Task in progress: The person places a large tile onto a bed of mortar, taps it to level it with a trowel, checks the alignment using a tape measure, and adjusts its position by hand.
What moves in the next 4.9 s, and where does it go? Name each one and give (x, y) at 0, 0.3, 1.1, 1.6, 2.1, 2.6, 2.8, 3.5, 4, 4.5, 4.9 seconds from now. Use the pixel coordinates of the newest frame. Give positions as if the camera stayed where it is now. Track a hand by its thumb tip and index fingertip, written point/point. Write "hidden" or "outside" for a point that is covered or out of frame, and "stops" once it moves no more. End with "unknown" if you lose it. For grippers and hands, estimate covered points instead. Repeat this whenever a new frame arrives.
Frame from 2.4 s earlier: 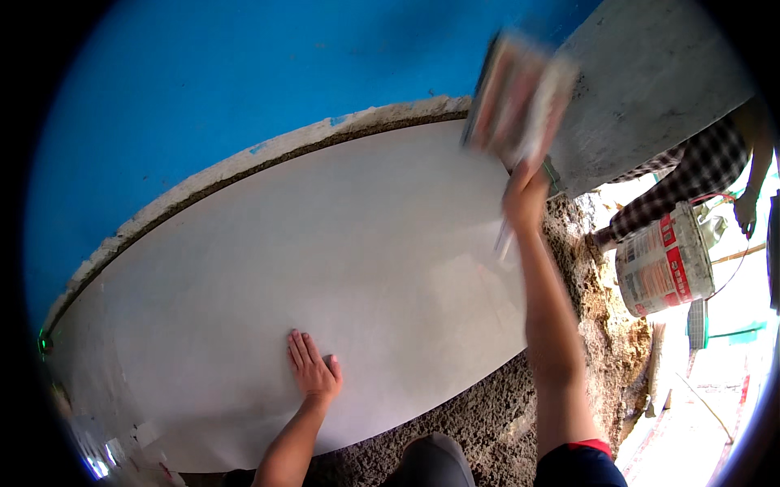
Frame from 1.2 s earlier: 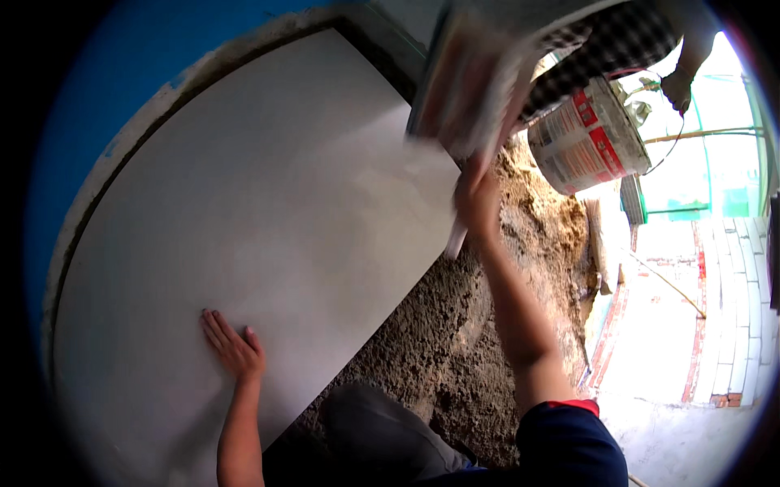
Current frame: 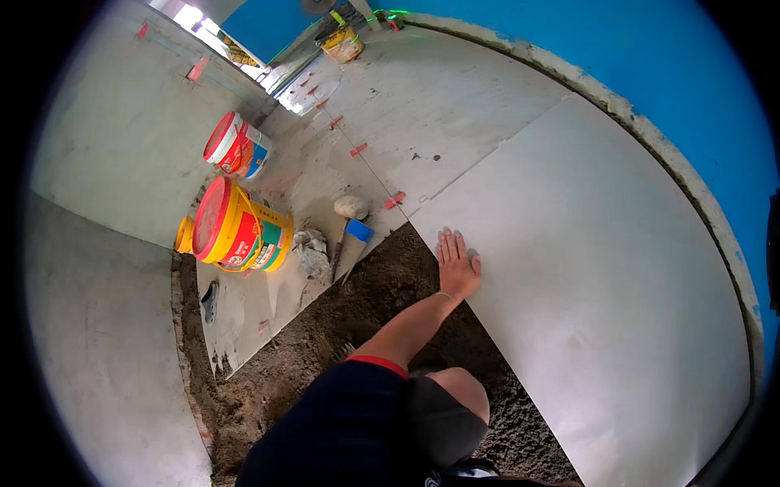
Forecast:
rectangular tile tapping trowel with white handle: (658, 423) (637, 399) (561, 258) (525, 239) (526, 231) (684, 307) hidden (678, 140) (655, 105) (683, 116) (672, 156)
left hand: (477, 258)/(457, 234) (477, 257)/(455, 234) (479, 260)/(457, 238) (477, 265)/(457, 242) (477, 263)/(457, 241) (497, 200)/(472, 181) (502, 196)/(478, 176) (504, 200)/(479, 178) (506, 202)/(479, 181) (502, 203)/(477, 180) (496, 198)/(474, 176)
right hand: (674, 453)/(660, 447) (636, 426)/(623, 431) (614, 308)/(607, 328) (570, 264)/(571, 294) (548, 256)/(561, 276) (703, 363)/(690, 379) unknown

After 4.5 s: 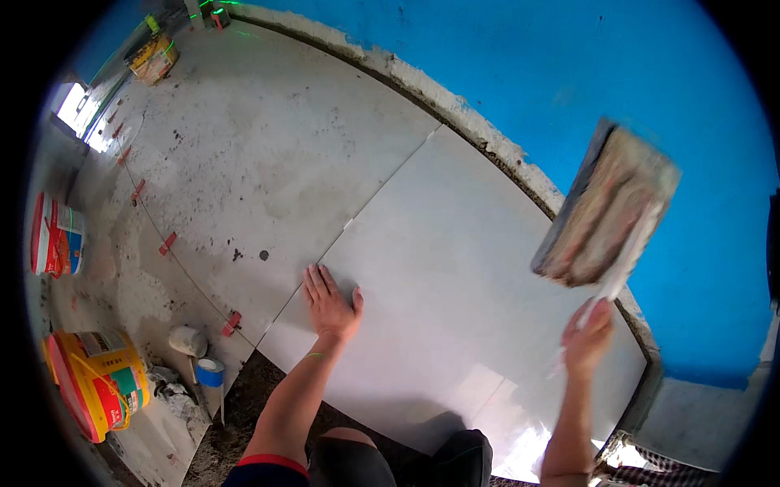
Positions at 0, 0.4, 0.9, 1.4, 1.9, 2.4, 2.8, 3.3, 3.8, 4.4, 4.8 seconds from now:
rectangular tile tapping trowel with white handle: (607, 207) (579, 247) (625, 331) (603, 367) (565, 417) (533, 412) (523, 436) (553, 443) (596, 462) (575, 420) (663, 417)
left hand: (355, 291)/(319, 267) (346, 285)/(313, 262) (339, 275)/(307, 254) (336, 266)/(306, 246) (323, 251)/(294, 231) (421, 323)/(411, 295) (445, 339)/(442, 310) (522, 367)/(514, 347) (523, 364)/(511, 345) (519, 345)/(498, 338) (520, 347)/(507, 333)
right hand: (583, 295)/(565, 312) (612, 315)/(591, 335) (632, 375)/(613, 387) (613, 404)/(595, 413) (569, 450)/(550, 462) (541, 445)/(523, 453) (525, 462)/(514, 467) (550, 468)/(535, 475) (575, 481)/(560, 483) (572, 452)/(560, 461) (629, 439)/(618, 441)

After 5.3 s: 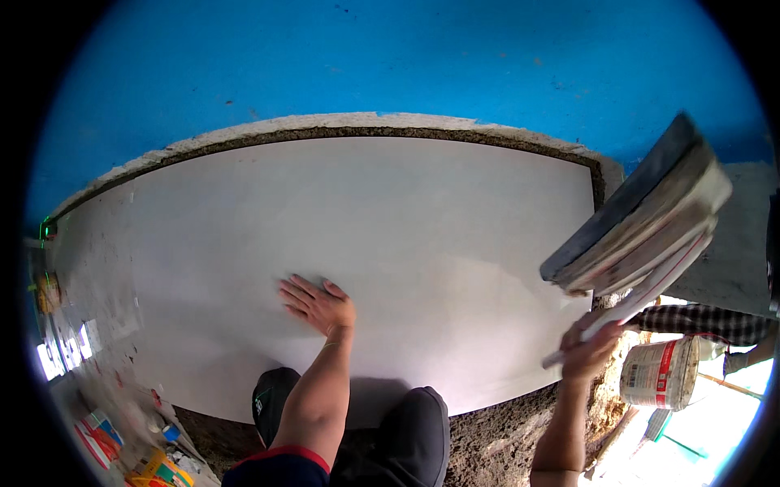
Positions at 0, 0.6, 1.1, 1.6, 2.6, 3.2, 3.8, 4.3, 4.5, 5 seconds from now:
rectangular tile tapping trowel with white handle: (643, 217) (635, 245) (678, 238) (630, 253) (539, 275) (569, 253) (558, 279) (550, 350) (598, 345) (533, 346)
left hand: (325, 282)/(290, 277) (326, 276)/(298, 264) (324, 274)/(298, 259) (328, 274)/(297, 259) (357, 292)/(325, 275) (333, 278)/(298, 264) unknown
right hand: (606, 331)/(581, 323) (600, 302)/(577, 313) (647, 302)/(622, 310) (606, 271)/(596, 278) (551, 317)/(536, 316) (567, 294)/(550, 306) (559, 304)/(556, 308) (547, 372)/(527, 385) (597, 383)/(574, 398) (527, 376)/(505, 391)

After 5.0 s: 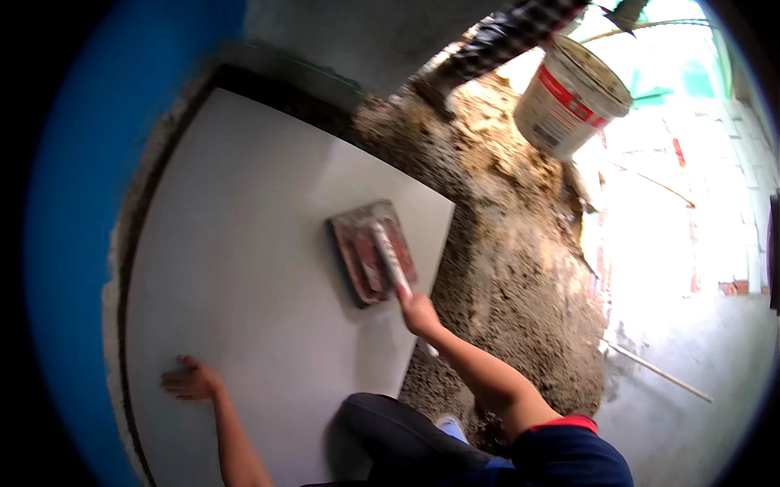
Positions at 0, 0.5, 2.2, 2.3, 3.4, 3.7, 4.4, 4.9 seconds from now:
rectangular tile tapping trowel with white handle: (373, 253) (325, 167) (463, 223) (410, 239) (317, 258) (211, 326) (260, 457) outside
left hand: (180, 354)/(161, 375) (177, 323)/(157, 352) (181, 317)/(152, 336) unknown
right hand: (399, 285)/(406, 306) (389, 201)/(390, 237) (443, 284)/(431, 304) (411, 284)/(413, 306) (347, 270)/(362, 280) (248, 358)/(257, 356) (343, 454)/(339, 440) outside

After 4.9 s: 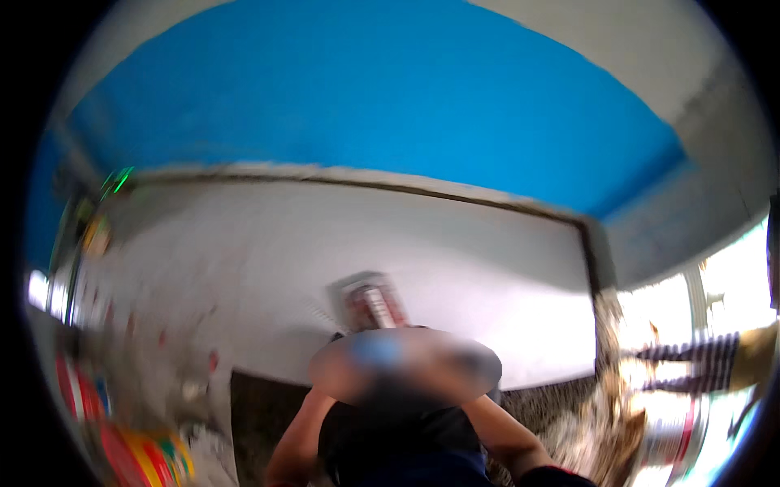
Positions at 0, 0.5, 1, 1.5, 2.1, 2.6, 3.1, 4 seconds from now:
rectangular tile tapping trowel with white handle: (372, 304) (372, 304) (372, 304) (372, 304) (372, 304) (372, 304) (375, 310) (480, 329)
measuring tape strip with blue round base: (377, 352) (551, 307) (568, 233) (567, 234) (496, 265) (311, 323) (228, 406) (214, 404)
left hand: (355, 364)/(356, 356) (478, 311)/(476, 292) (460, 311)/(448, 290) (460, 314)/(447, 293) (465, 299)/(454, 286) (315, 333)/(310, 331) (235, 415)/(233, 421) (378, 328)/(355, 316)
right hand: (406, 373)/(416, 331) (527, 321)/(546, 318) (560, 242)/(576, 244) (557, 242)/(577, 245) (499, 281)/(507, 279) (383, 337)/(394, 311) (406, 334)/(410, 350) (493, 356)/(484, 374)

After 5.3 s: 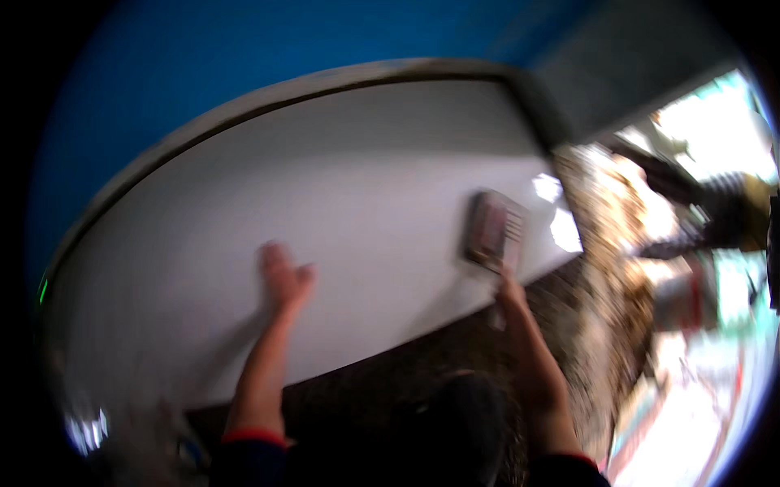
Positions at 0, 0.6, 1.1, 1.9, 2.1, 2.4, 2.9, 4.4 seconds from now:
rectangular tile tapping trowel with white handle: (494, 231) (543, 228) (517, 202) (342, 198) (417, 23) (332, 153) (340, 144) (219, 214)
left hand: (305, 269)/(276, 247) (239, 354)/(208, 339) (234, 351)/(205, 340) (218, 338)/(189, 333) (215, 338)/(187, 334) (212, 332)/(183, 329) (213, 331)/(184, 328) (216, 322)/(189, 321)
right hand: (503, 262)/(492, 282) (528, 304)/(515, 309) (512, 298)/(494, 304) (406, 203)/(418, 237) (498, 142)/(480, 170) (374, 146)/(384, 173) (371, 136)/(386, 154) (249, 209)/(272, 221)

